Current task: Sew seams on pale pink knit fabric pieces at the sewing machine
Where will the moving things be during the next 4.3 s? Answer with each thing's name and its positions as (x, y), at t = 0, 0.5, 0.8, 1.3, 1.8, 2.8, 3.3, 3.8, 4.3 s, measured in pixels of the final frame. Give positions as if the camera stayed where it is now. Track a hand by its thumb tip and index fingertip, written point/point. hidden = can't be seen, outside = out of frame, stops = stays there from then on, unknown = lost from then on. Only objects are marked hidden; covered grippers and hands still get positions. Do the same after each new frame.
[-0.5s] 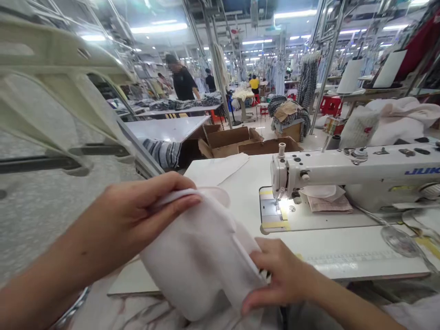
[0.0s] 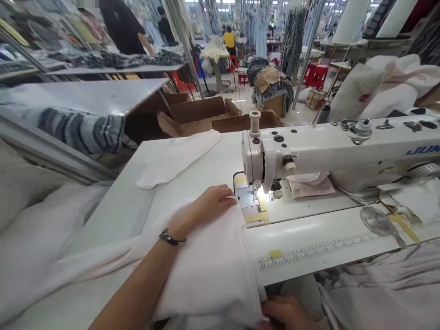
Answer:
large pale pink fabric panel: (196, 266) (203, 258) (199, 255) (208, 234) (204, 230) (199, 225) (199, 222) (200, 204) (201, 205)
red and black thread snips: hidden hidden (280, 212) (287, 202) (286, 205) hidden hidden hidden hidden
left hand: (237, 198)/(232, 204) (231, 196)/(233, 199) (230, 213)/(236, 206) (251, 208)/(256, 203) (250, 220)/(257, 220) (251, 205)/(257, 204) (255, 212)/(257, 201) (247, 200)/(252, 198) (250, 225)/(257, 216)
right hand: outside (272, 294)/(265, 285) (248, 239)/(242, 227) (262, 228)/(263, 222) (263, 236)/(271, 232) (266, 211)/(262, 208) (276, 194)/(279, 202) (270, 211)/(262, 212) (269, 211)/(261, 214)

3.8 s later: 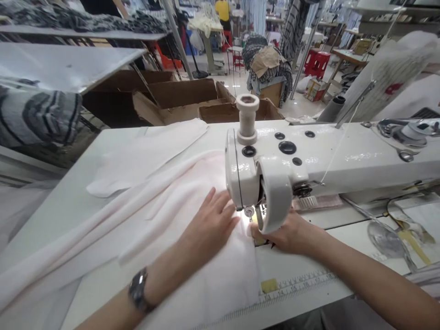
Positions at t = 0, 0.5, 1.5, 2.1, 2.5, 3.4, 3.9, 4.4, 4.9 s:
large pale pink fabric panel: (172, 225) (173, 229) (171, 204) (167, 205) (172, 206) (153, 192) (167, 294) (147, 277) (158, 257)
left hand: (236, 219)/(243, 214) (239, 253)/(250, 240) (237, 224)/(247, 219) (250, 246)/(244, 245) (248, 242)/(247, 245) (219, 201)/(225, 187) (166, 253)/(166, 223) (227, 226)/(228, 207) (238, 221)/(245, 219)

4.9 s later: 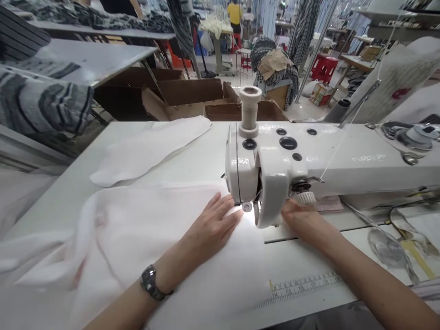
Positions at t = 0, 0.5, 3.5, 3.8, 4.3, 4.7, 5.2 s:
large pale pink fabric panel: (155, 247) (137, 239) outside outside outside stops
left hand: (236, 218)/(244, 217) (233, 212)/(240, 214) outside outside outside outside outside
right hand: (294, 210)/(279, 213) (287, 211)/(275, 214) outside outside (233, 299)/(229, 285) unknown

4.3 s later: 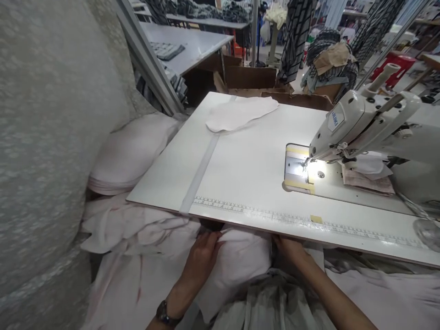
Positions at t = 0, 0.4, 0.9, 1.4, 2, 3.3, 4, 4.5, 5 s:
large pale pink fabric panel: (192, 280) (187, 283) (181, 282) (168, 299) (167, 305) (199, 265) (234, 188) (246, 193) (240, 191)
left hand: (221, 239)/(222, 239) (220, 251)/(227, 252) (222, 256)/(231, 252) (174, 281)/(185, 275) (141, 285)/(133, 287) unknown

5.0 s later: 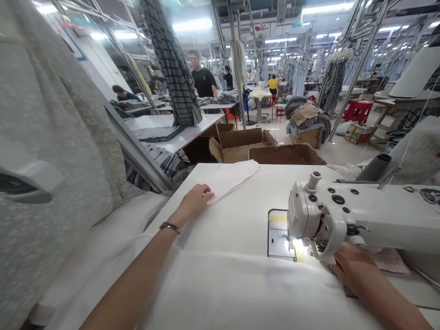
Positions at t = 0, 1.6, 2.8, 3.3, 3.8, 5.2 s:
large pale pink fabric panel: (220, 293) (221, 308) outside (200, 319) (192, 286) (246, 290)
small pale pink fabric piece: (223, 181) (299, 329) outside (261, 315) hidden outside
left hand: (214, 194)/(210, 192) outside/(276, 319) unknown
right hand: (329, 253)/(326, 254) outside/(358, 323) outside (305, 291)/(306, 300) (304, 285)/(301, 279) (362, 270)/(358, 262)

